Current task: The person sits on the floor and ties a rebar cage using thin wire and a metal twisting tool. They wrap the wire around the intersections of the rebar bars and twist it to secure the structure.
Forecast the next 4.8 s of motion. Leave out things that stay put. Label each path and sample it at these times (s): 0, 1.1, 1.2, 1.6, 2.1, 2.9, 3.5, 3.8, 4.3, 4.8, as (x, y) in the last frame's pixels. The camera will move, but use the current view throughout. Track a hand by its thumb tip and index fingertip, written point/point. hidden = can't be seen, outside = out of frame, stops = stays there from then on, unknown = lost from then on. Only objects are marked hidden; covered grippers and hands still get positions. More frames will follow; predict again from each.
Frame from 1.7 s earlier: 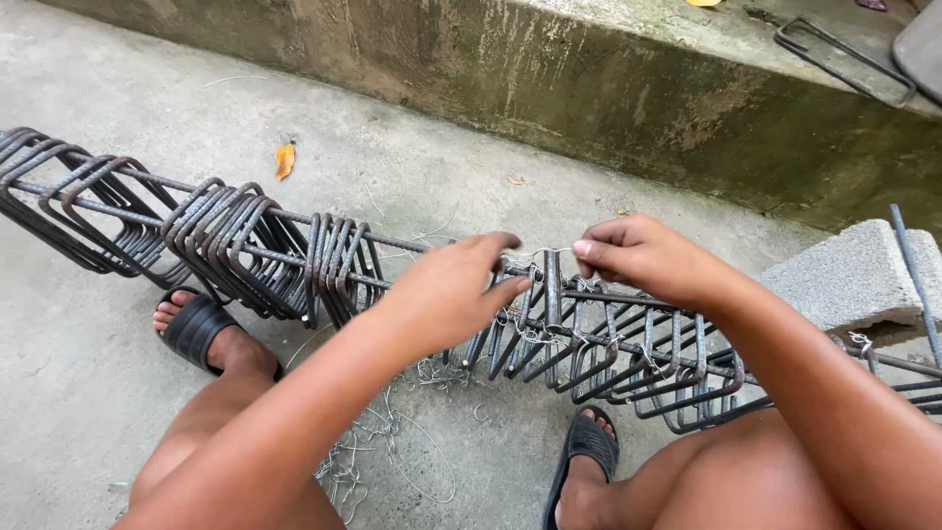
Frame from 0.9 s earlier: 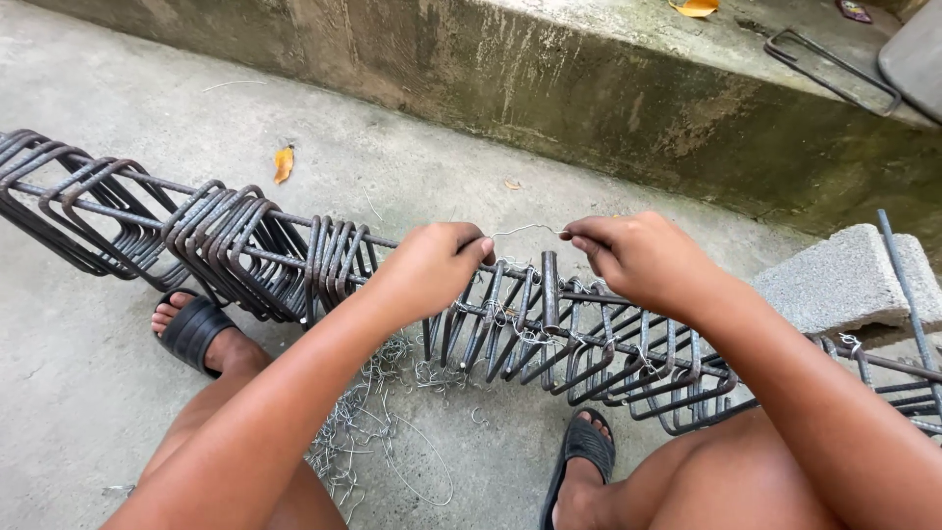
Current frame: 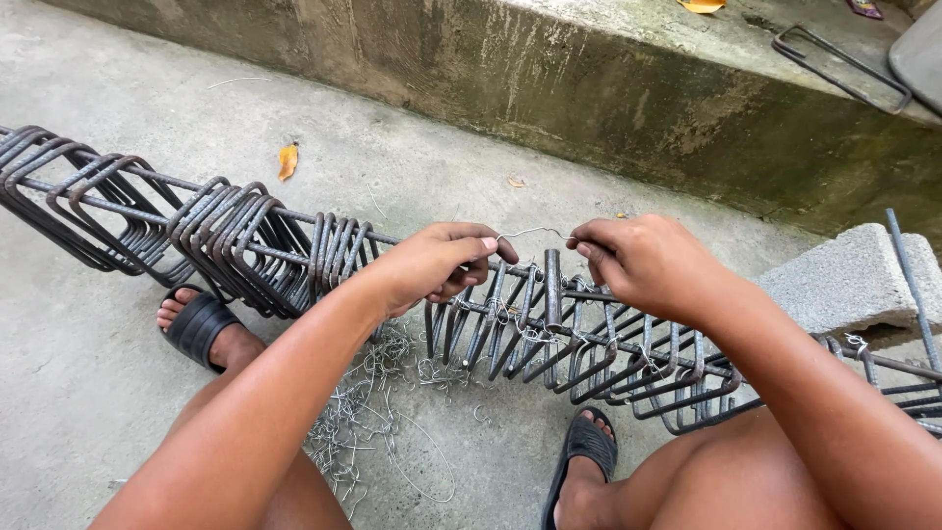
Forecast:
thin silver tie wire: (531, 230) (493, 220) (493, 221) (501, 180) (528, 251) (510, 329) (523, 321) (530, 317) (537, 304) (545, 291)
left hand: (492, 241)/(509, 254) (471, 171)/(477, 210) (467, 174)/(474, 216) (535, 212)/(543, 227) (551, 266)/(534, 269) (504, 340)/(483, 338) (514, 316)/(506, 307) (518, 325)/(512, 319) (531, 323)/(517, 341) (528, 307)/(513, 344)
right hand: (587, 244)/(578, 251) (488, 278)/(484, 290) (487, 278)/(483, 290) (519, 255)/(516, 268) (554, 246)/(547, 232) (516, 333)/(541, 355) (527, 316)/(546, 334) (535, 331)/(548, 344) (551, 308)/(536, 284) (574, 285)/(554, 266)

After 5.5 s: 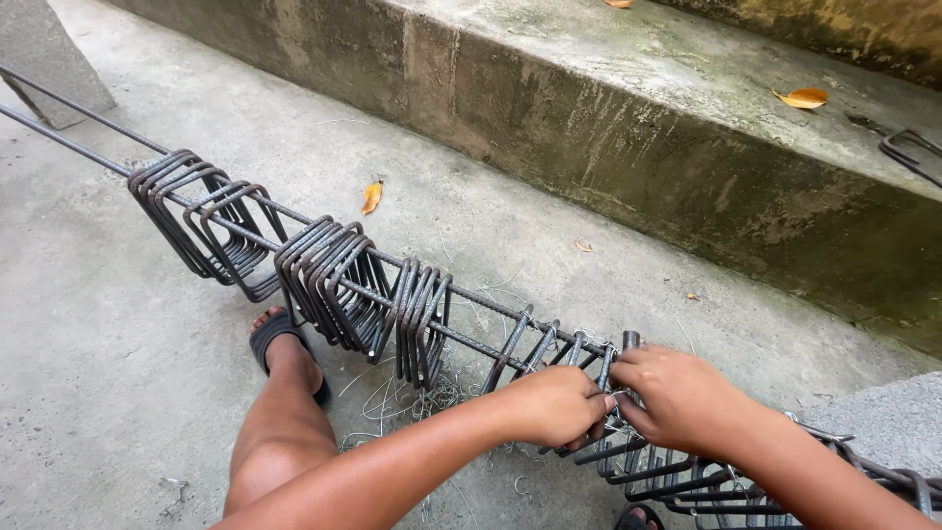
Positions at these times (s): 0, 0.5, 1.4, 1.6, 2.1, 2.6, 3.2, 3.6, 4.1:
thin silver tie wire: (615, 395) (604, 404) (611, 401) (599, 415) (623, 409) (627, 409) (632, 408) (621, 422) (585, 405)
left hand: (611, 401)/(587, 446) (601, 408)/(568, 439) (614, 387)/(581, 441) (611, 399)/(601, 439) (619, 406)/(613, 446) (627, 398)/(614, 446) (633, 423)/(618, 453) (607, 441)/(594, 470) (589, 413)/(567, 446)
right hand: (622, 397)/(630, 391) (604, 408)/(637, 407) (619, 396)/(633, 403) (612, 402)/(628, 403) (620, 399)/(630, 394) (631, 393)/(638, 380) (634, 401)/(635, 383) (627, 422)/(630, 425) (603, 413)/(623, 419)

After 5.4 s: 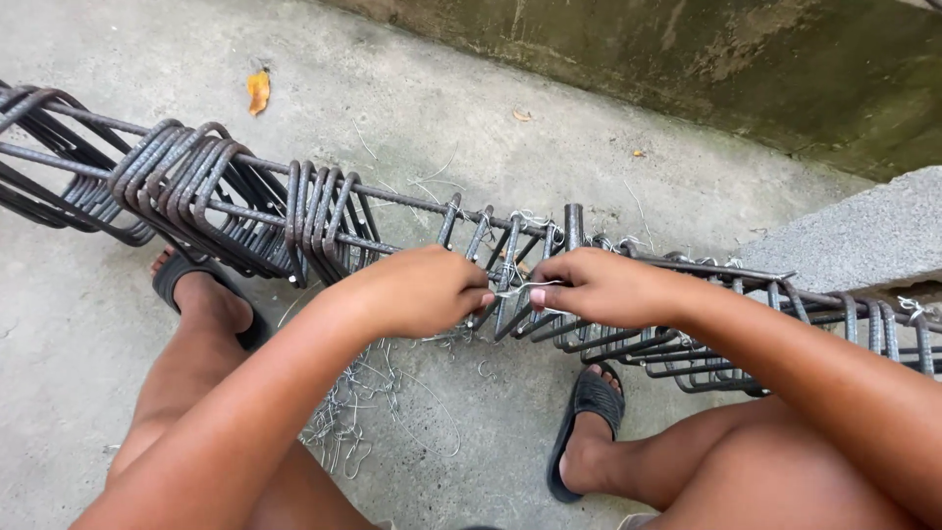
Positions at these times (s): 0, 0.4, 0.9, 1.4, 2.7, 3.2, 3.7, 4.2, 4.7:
thin silver tie wire: (515, 289) (527, 268) (515, 273) (519, 286) (531, 301) (535, 301) (528, 273) (521, 243) (529, 239)
left hand: (479, 293)/(468, 313) (503, 282)/(499, 307) (498, 290)/(497, 319) (512, 300)/(502, 322) (503, 310)/(504, 310) (535, 327)/(504, 351) (506, 324)/(489, 332) (495, 252)/(487, 259) (512, 247)/(501, 269)
right hand: (546, 295)/(543, 308) (545, 276)/(534, 257) (537, 284)/(522, 246) (537, 295)/(536, 277) (551, 320)/(551, 324) (555, 280)/(566, 273) (529, 272)/(532, 284) (565, 241)/(564, 254) (553, 248)/(570, 262)

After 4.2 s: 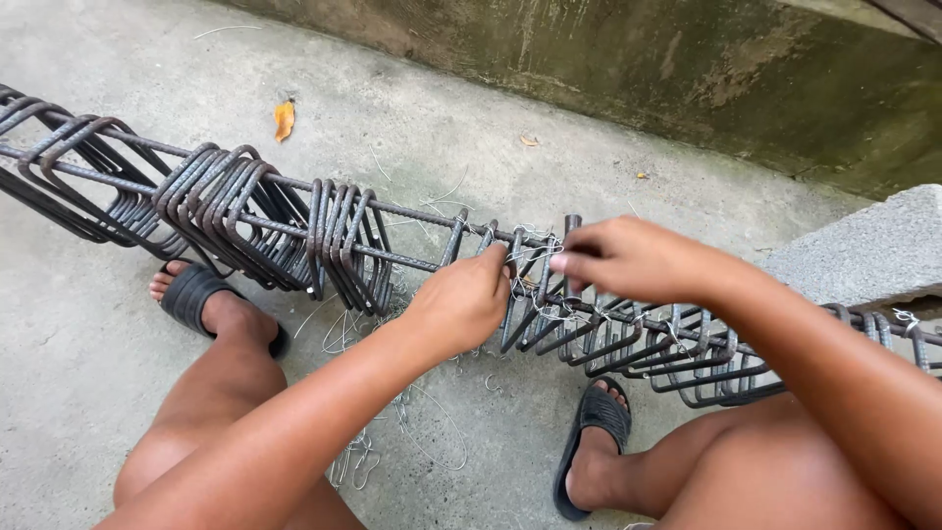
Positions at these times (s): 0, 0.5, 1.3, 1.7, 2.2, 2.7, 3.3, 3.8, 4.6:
thin silver tie wire: (527, 264) (534, 259) (514, 265) (507, 257) (492, 211) (492, 183) (450, 205) (453, 235) (447, 234)
T-handled metal twisting tool: (573, 255) (573, 255) (573, 255) hidden hidden hidden (579, 244) (575, 254) (654, 230)
left hand: (502, 271)/(495, 278) (517, 266)/(508, 287) (507, 261)/(512, 284) (433, 174)/(463, 201) (486, 196)/(477, 186) (494, 164)/(499, 158) (431, 212)/(426, 218) (443, 242)/(445, 242) (438, 240)/(435, 239)
right hand: (567, 261)/(567, 274) (556, 268)/(572, 281) (536, 292)/(542, 283) (563, 256)/(568, 262) (533, 227)/(557, 241) (533, 213)/(553, 225) (561, 273)/(585, 235) (567, 276)/(584, 226) (659, 225)/(694, 233)

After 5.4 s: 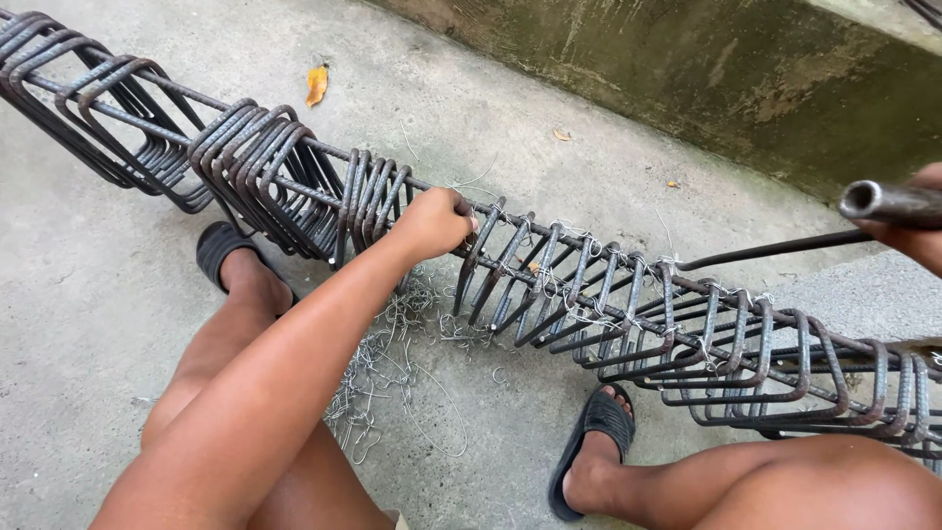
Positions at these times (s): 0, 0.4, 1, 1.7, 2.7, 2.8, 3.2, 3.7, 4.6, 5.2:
thin silver tie wire: (477, 225) (480, 226) (478, 233) (478, 232) (471, 246) (472, 244) (478, 247) stops
T-handled metal twisting tool: (839, 236) (802, 253) (684, 280) (637, 282) (627, 270) (626, 269) (624, 262) (629, 261) (550, 362) (578, 351)
left hand: (469, 224)/(463, 223) (470, 229)/(465, 234) (469, 227)/(464, 230) (473, 224)/(470, 223) (490, 283)/(463, 223) (489, 277)/(465, 231) (490, 266)/(467, 257) (484, 264)/(467, 239) (480, 245)/(463, 215) (479, 239)/(466, 219)
right hand: (904, 193)/(886, 193) (843, 238)/(867, 235) (712, 281)/(734, 285) (671, 256)/(685, 274) (683, 233)/(691, 247) (680, 229)/(691, 245) (680, 221)/(691, 236) (681, 235)/(690, 239) (579, 432)/(579, 381) (611, 414)/(600, 370)

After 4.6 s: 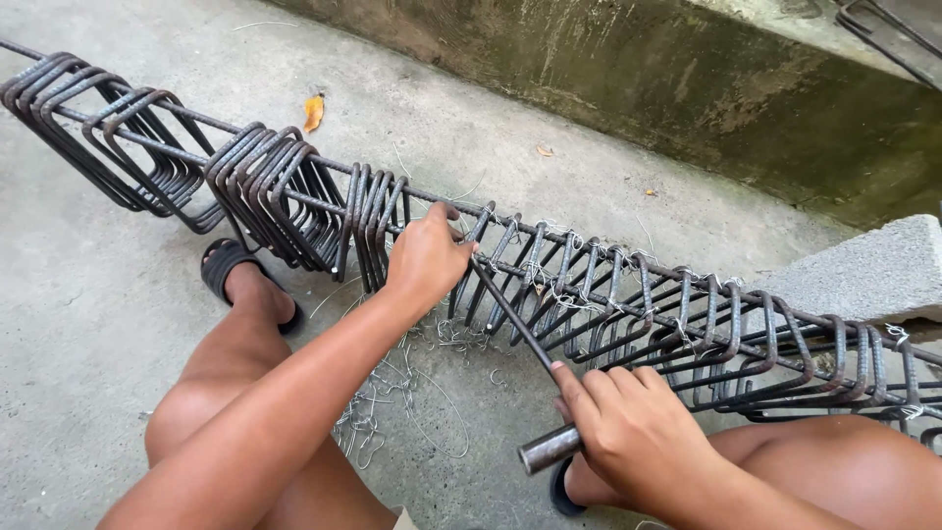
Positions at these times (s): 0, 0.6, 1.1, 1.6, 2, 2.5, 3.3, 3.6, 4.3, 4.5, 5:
T-handled metal twisting tool: (536, 347) (562, 340) (582, 346) (569, 370) (530, 369) (519, 375) (457, 394) (424, 392) (435, 397) (426, 396) (403, 396)
left hand: (467, 248)/(451, 221) (466, 243)/(454, 225) (469, 236)/(453, 240) (470, 245)/(456, 246) (467, 243)/(454, 244) (467, 244)/(456, 244) (464, 249)/(446, 250) (460, 253)/(445, 253) (462, 265)/(451, 248) (458, 262)/(449, 253) (461, 264)/(445, 260)
right hand: (565, 411)/(562, 363) (595, 396)/(583, 356) (626, 392)/(617, 363) (608, 409)/(615, 428) (569, 401)/(550, 408) (552, 411)/(536, 420) (450, 423)/(420, 465) (399, 431)/(372, 469) (409, 440)/(412, 464) (388, 442)/(388, 476) (354, 450)/(345, 460)

